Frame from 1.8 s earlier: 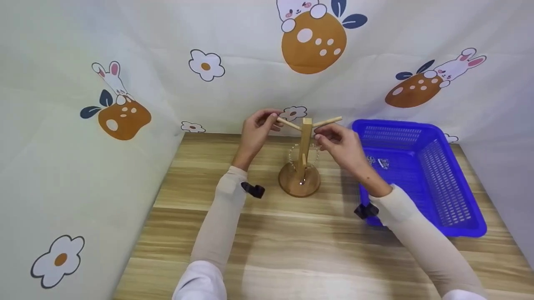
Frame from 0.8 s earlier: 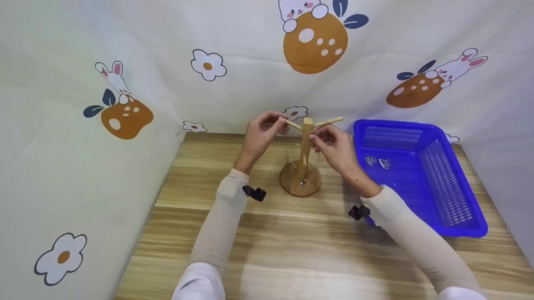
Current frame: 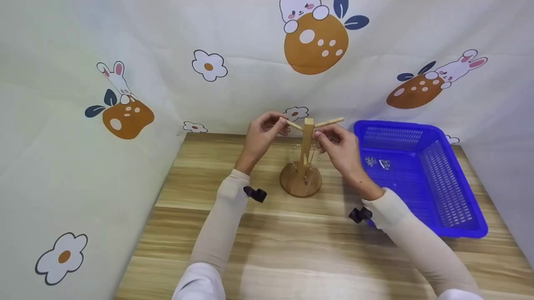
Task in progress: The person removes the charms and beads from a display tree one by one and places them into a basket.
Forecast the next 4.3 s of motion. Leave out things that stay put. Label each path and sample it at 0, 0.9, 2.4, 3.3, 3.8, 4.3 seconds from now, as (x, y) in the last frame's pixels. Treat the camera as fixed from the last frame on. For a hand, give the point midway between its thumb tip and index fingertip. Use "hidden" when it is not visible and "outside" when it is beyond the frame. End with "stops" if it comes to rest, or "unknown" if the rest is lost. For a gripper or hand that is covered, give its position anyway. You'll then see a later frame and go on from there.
thin chain necklace with pendant: (311, 155) (317, 152) (335, 146) (345, 137) (356, 128) (371, 123)
right hand: (312, 135) (321, 128) (339, 112) (354, 103) (369, 93) (387, 85)

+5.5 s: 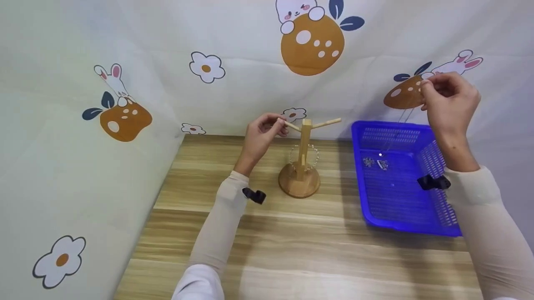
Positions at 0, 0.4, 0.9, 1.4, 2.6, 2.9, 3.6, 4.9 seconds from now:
thin chain necklace with pendant: (402, 119) (403, 126) (394, 142) (389, 154) (379, 169) stops
right hand: (422, 82) (421, 93) (409, 113) (399, 128) (382, 158) (380, 158) (360, 133) (333, 121)

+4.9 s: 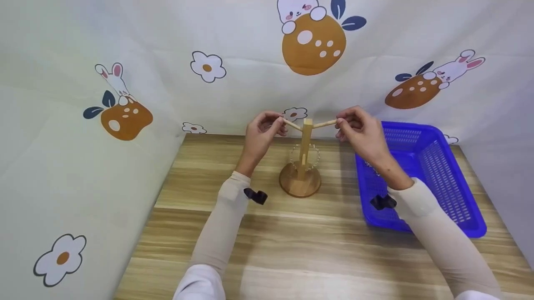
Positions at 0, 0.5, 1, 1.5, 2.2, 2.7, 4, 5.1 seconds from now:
white beaded necklace: (305, 157) (305, 157) (305, 157) (305, 157) (305, 157) (305, 157) (311, 164) (317, 159)
left hand: (279, 121) (283, 117) (289, 110) (301, 108) (300, 111) (287, 126) (281, 147) (281, 147)
right hand: (334, 121) (335, 127) (327, 136) (309, 144) (315, 141) (318, 152) (307, 165) (318, 155)

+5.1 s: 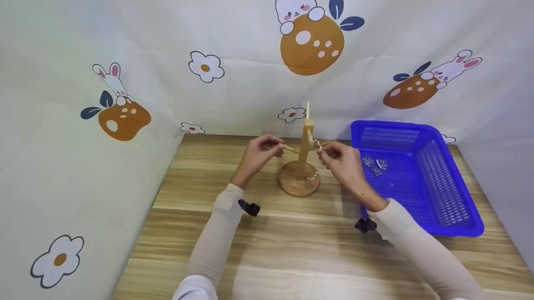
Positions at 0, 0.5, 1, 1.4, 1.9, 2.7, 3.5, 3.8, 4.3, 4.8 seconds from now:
white beaded necklace: (315, 159) (321, 154) (327, 150) (330, 147) (336, 141) (353, 128) (375, 113) (388, 108) (402, 105) (398, 118)
right hand: (316, 155) (325, 149) (331, 145) (334, 142) (342, 135) (360, 119) (386, 101) (399, 95) (414, 92) (409, 106)

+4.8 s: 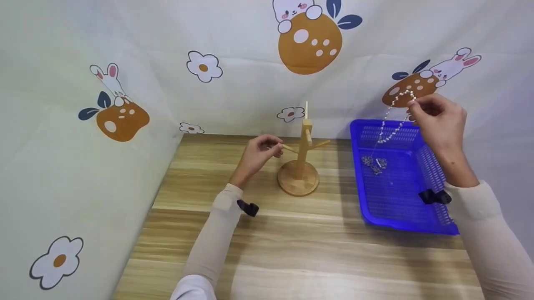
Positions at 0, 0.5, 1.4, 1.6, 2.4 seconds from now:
white beaded necklace: (396, 117) (386, 134) (374, 152) (376, 155) (380, 163)
right hand: (408, 105) (396, 123) (385, 147) (387, 149) (396, 160)

